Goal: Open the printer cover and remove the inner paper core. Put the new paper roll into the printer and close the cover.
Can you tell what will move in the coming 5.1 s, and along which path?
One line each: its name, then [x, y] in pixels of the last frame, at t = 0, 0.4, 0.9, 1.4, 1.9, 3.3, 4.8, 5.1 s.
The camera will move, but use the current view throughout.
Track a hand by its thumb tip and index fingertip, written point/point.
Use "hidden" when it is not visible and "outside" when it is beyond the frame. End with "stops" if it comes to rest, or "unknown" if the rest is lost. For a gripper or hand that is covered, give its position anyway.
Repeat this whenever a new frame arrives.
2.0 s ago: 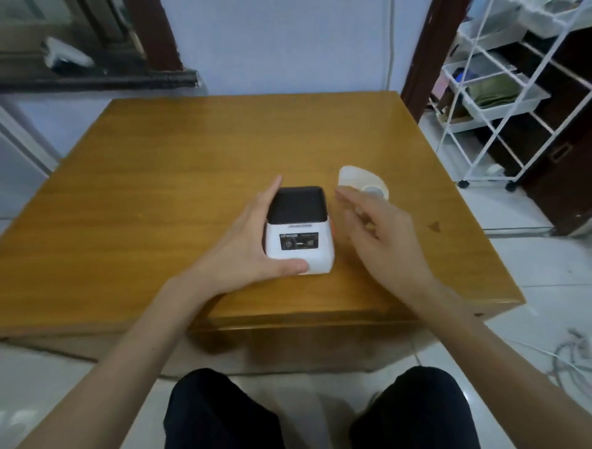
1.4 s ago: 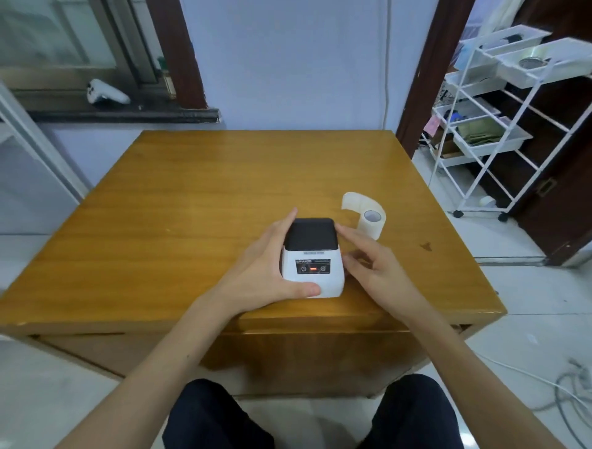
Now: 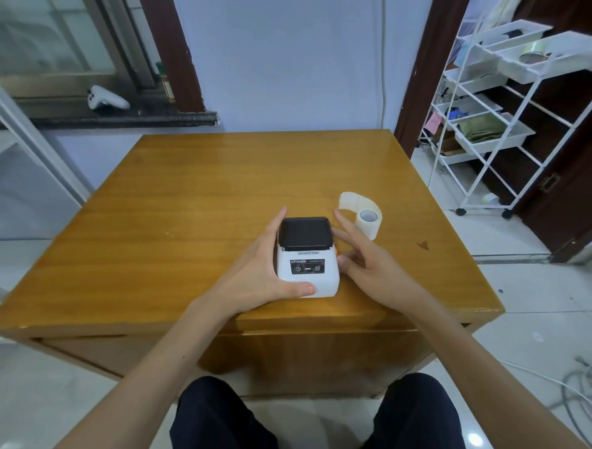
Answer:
white label paper roll: [367, 222] [367, 222] [367, 222] [367, 222] [367, 222] [367, 222] [334, 231] [327, 230]
small white paper core: hidden hidden [305, 244] [305, 244] [301, 243] [410, 239] stops
right hand: [336, 256]/[333, 208] [336, 232]/[327, 209] [333, 185]/[321, 202] [310, 225]/[305, 225] [299, 244]/[299, 243] [395, 200]/[416, 224] [341, 218]/[330, 217] [325, 215]/[322, 214]

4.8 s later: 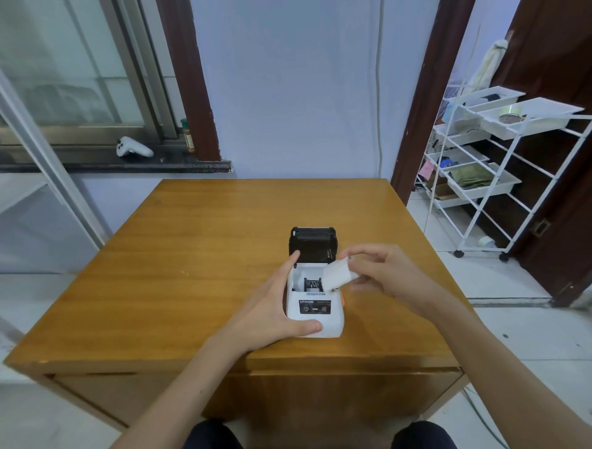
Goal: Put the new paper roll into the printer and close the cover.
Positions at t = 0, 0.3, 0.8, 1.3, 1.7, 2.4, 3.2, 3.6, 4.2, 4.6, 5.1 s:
white label paper roll: [339, 273] [333, 272] [318, 274] [317, 272] [321, 273] [312, 282] [312, 285] [314, 284] [314, 284] [314, 284] hidden
left hand: [325, 328]/[299, 250] [322, 327]/[301, 253] [323, 324]/[312, 275] [323, 324]/[314, 274] [322, 325]/[312, 283] [322, 325]/[305, 283] [321, 324]/[310, 277] [321, 325]/[311, 278] [321, 326]/[313, 275] [319, 326]/[309, 279] [318, 324]/[309, 272]
right hand: [346, 261]/[335, 260] [331, 258]/[328, 257] [317, 264]/[311, 255] [320, 270]/[316, 262] [326, 272]/[321, 259] [316, 285]/[311, 275] [318, 282]/[315, 280] [349, 228]/[340, 218] [329, 252]/[320, 246] [329, 263]/[321, 254] [331, 272]/[319, 270]

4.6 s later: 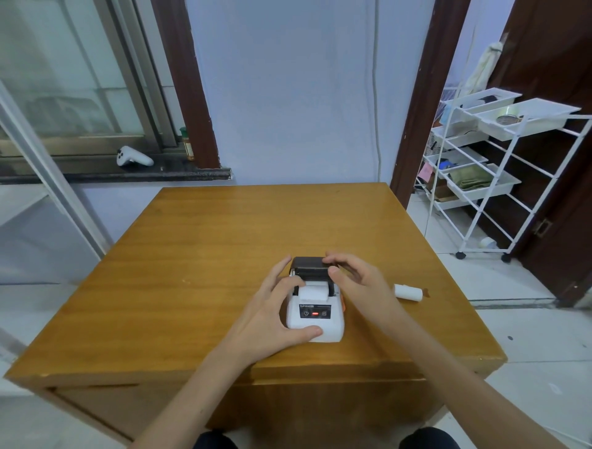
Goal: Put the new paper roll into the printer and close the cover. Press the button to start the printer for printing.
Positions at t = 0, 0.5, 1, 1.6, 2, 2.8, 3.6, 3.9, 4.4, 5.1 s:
left hand: [321, 334]/[310, 286] [320, 332]/[309, 279] [326, 344]/[306, 279] [329, 339]/[306, 273] [326, 335]/[299, 261] stops
right hand: [330, 270]/[321, 261] [332, 279]/[320, 277] [329, 285]/[325, 260] [330, 286]/[331, 259] [323, 304]/[329, 260] [332, 284]/[330, 258] [333, 283]/[332, 257] [332, 283]/[332, 257] [333, 283]/[331, 257] [329, 288]/[330, 260]

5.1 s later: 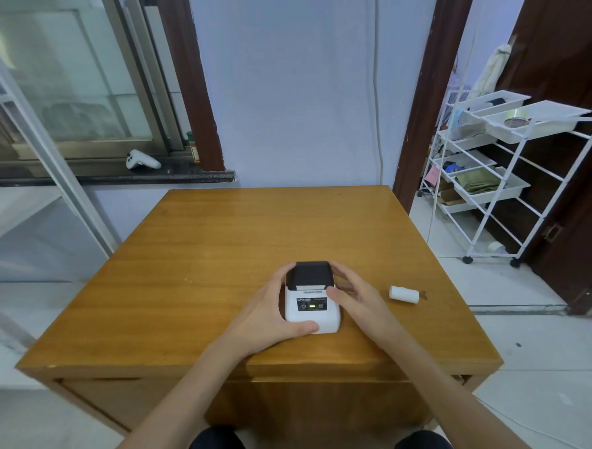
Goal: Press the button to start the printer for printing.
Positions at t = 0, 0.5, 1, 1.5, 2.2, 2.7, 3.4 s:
right hand: [326, 288]/[327, 261] [317, 303]/[325, 260] [330, 283]/[328, 259] stops

